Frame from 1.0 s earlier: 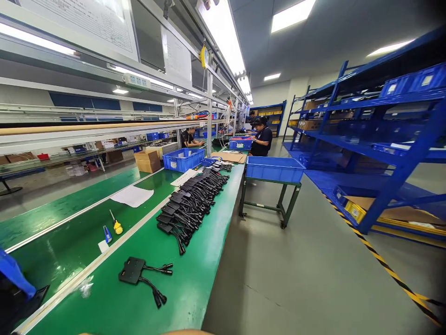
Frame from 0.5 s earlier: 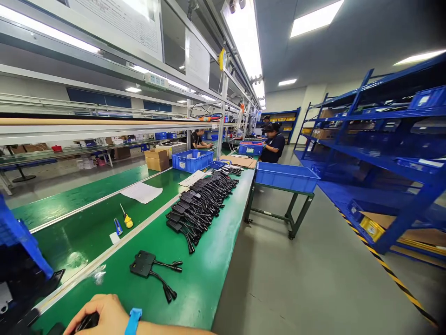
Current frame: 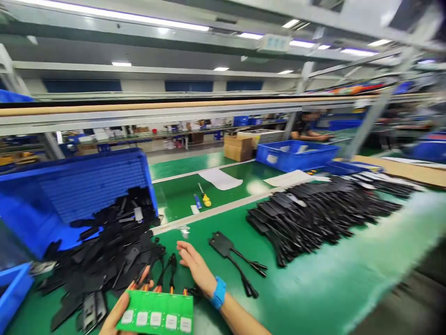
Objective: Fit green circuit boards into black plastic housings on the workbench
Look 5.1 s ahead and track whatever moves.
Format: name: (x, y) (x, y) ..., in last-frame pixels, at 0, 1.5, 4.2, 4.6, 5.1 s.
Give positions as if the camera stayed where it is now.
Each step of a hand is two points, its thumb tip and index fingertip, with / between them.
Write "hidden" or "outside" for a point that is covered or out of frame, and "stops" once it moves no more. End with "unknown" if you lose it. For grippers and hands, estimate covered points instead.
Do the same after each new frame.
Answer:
green circuit board with cables: (184, 314) (177, 281) (177, 266) (185, 271) (180, 289)
green circuit board with cables: (170, 312) (169, 287) (169, 264) (176, 268) (124, 302)
green circuit board with cables: (156, 311) (157, 292) (164, 267) (171, 272) hidden
green circuit board with cables: (142, 310) (147, 297) (160, 270) (166, 277) hidden
green circuit board with cables: (128, 309) (134, 302) (157, 275) (161, 286) hidden
left hand: (128, 292)/(139, 277) (151, 291)/(155, 293) unknown
right hand: (182, 249)/(176, 244) (168, 275)/(161, 284) (164, 274)/(171, 264) (173, 273)/(171, 271) (168, 293)/(164, 284)

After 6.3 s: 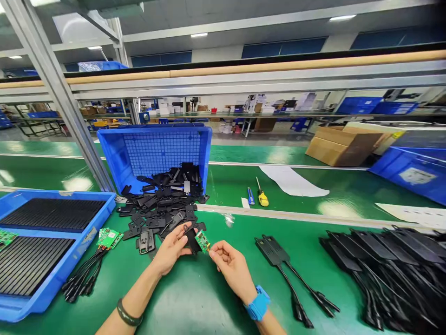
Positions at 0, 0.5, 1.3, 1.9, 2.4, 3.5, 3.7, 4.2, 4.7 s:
green circuit board with cables: (203, 242) (200, 246) (197, 249) (194, 248) (192, 248) (199, 258) (199, 258) (194, 248) (192, 243)
black plastic housing shell: (192, 240) (199, 246) (196, 247) (193, 247) (190, 247) (198, 259) (198, 259) (194, 249) (192, 243)
left hand: (188, 236)/(191, 223) (196, 245)/(198, 232) (200, 242)/(200, 241) (195, 241)/(194, 237) (193, 241)/(191, 239) (206, 265)/(209, 268) (206, 264)/(207, 267) (205, 257)/(202, 244) (201, 251)/(198, 241)
right hand: (209, 251)/(212, 255) (208, 254)/(211, 261) (204, 258)/(207, 262) (201, 259)/(203, 272) (200, 257)/(201, 268) (206, 257)/(202, 260) (204, 255)/(203, 259) (225, 220)/(222, 220) (212, 236)/(209, 237)

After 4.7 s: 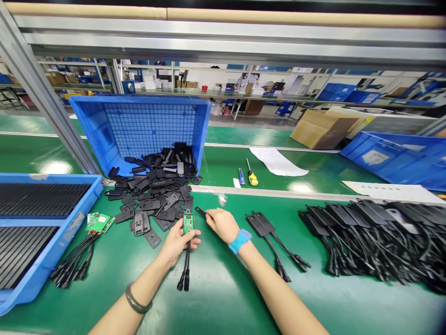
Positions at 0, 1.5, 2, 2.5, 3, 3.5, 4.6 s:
green circuit board with cables: (100, 222) (100, 222) (98, 226) (145, 208) (205, 214) (202, 216) (192, 228)
black plastic housing shell: (188, 223) (200, 229) (224, 226) (248, 223) stops
black plastic housing cover: (201, 212) (200, 226) (224, 224) (248, 222) stops
black plastic housing shell: hidden hidden hidden hidden hidden (183, 210) (190, 227)
left hand: (198, 230)/(193, 221) (210, 246)/(200, 217) (102, 239)/(106, 229) (141, 227)/(142, 222) (160, 186)/(156, 183) (190, 211)/(187, 208) (195, 223)/(193, 219)
right hand: (207, 215)/(204, 216) (199, 230)/(203, 210) (230, 225)/(229, 214) (196, 241)/(188, 234) (210, 224)/(202, 223) (214, 225)/(207, 213) (202, 238)/(199, 231)

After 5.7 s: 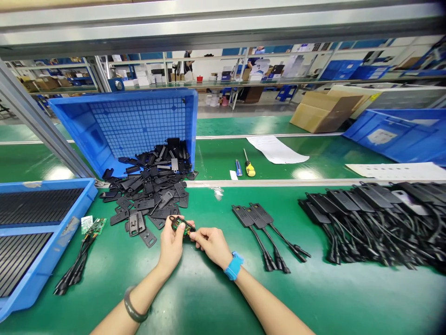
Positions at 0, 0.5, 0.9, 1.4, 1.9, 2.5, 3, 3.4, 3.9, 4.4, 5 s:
green circuit board with cables: (97, 226) (97, 226) (97, 226) (97, 226) (97, 226) (97, 226) (97, 226) (97, 226) (97, 226) (97, 226) (75, 237)
black plastic housing shell: (180, 226) (188, 235) (188, 235) (187, 236) (183, 230) (178, 222) (186, 226) (191, 230) (193, 232) (221, 221) (233, 218)
black plastic housing cover: hidden hidden hidden hidden hidden (175, 191) (194, 221) (194, 228) (193, 230) (221, 220) (233, 217)
left hand: (185, 222)/(182, 218) (197, 238)/(199, 238) (195, 239)/(198, 240) (193, 239)/(196, 240) (191, 228)/(190, 228) (189, 225)/(185, 218) (200, 241)/(196, 227) (205, 243)/(201, 228) (202, 238)/(200, 227) (181, 242)/(177, 214) (65, 253)/(70, 243)
right hand: (191, 234)/(193, 245) (197, 233)/(191, 231) (196, 233)/(191, 233) (194, 233)/(191, 234) (208, 205)/(208, 208) (176, 195)/(182, 192) (201, 213)/(200, 209) (198, 219)/(197, 216) (196, 218)/(195, 225) (222, 224)/(219, 214) (193, 238)/(188, 233)

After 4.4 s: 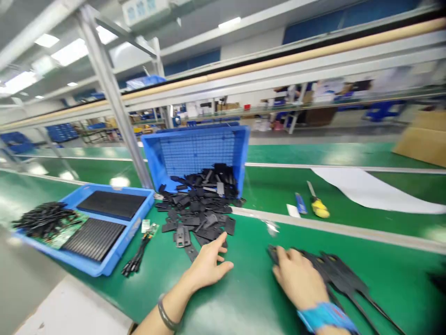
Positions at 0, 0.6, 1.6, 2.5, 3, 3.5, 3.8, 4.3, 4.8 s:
green circuit board with cables: (153, 230) (139, 229) (242, 236) (229, 246) (228, 249) (227, 250) (227, 250) (228, 251) (232, 254)
black plastic housing shell: (277, 257) (293, 258) stops
black plastic housing cover: (277, 255) (293, 257) stops
black plastic housing shell: hidden hidden (222, 232) (227, 243) (227, 246) (226, 247) (226, 247) (226, 248) (232, 252)
left hand: (227, 263)/(224, 232) (134, 238)/(136, 232) (222, 236)/(221, 226) (230, 241)/(230, 236) (232, 243)/(231, 240) (230, 241)/(225, 237) (231, 242)/(228, 238) (232, 243)/(228, 241) (240, 253)/(240, 256)
right hand: (278, 261)/(273, 248) (241, 263)/(234, 258) (256, 249)/(246, 236) (246, 260)/(233, 252) (244, 261)/(232, 255) (238, 259)/(243, 273) (235, 262)/(241, 275) (237, 260)/(239, 273) (244, 256)/(239, 255)

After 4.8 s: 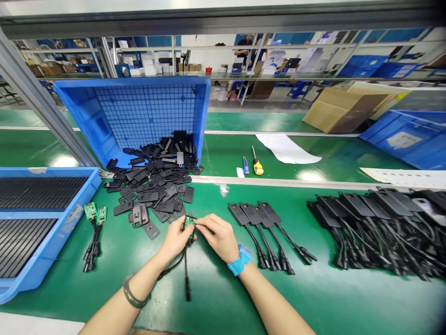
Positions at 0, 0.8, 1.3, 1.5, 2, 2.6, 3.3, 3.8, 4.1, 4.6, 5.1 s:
green circuit board with cables: (102, 215) (102, 215) (102, 215) (102, 215) (102, 215) (102, 215) (102, 215) (102, 215) (102, 215) (96, 216) (89, 217)
black plastic housing shell: (189, 224) (189, 231) (185, 227) (181, 226) (183, 227) (183, 222) (189, 224) (194, 224) (192, 220) (222, 215) (225, 220)
black plastic housing cover: (188, 195) (188, 195) (188, 195) (188, 195) (188, 195) (188, 195) (195, 222) (194, 222) (193, 219) (222, 213) (225, 218)
left hand: (196, 223)/(196, 226) (196, 233)/(196, 237) (192, 224)/(194, 224) (192, 226)/(195, 225) (192, 227)/(194, 228) (196, 231)/(193, 218) (204, 241)/(201, 222) (204, 236)/(203, 222) (203, 237)/(198, 214) (127, 219)/(128, 210) (88, 234)/(91, 226)
right hand: (199, 226)/(195, 225) (197, 226)/(195, 228) (196, 212)/(198, 214) (189, 221)/(188, 222) (191, 219)/(192, 221) (195, 191)/(200, 189) (201, 215)/(202, 211) (203, 212)/(197, 219) (196, 218)/(195, 210) (225, 218)/(221, 206) (186, 239)/(180, 233)

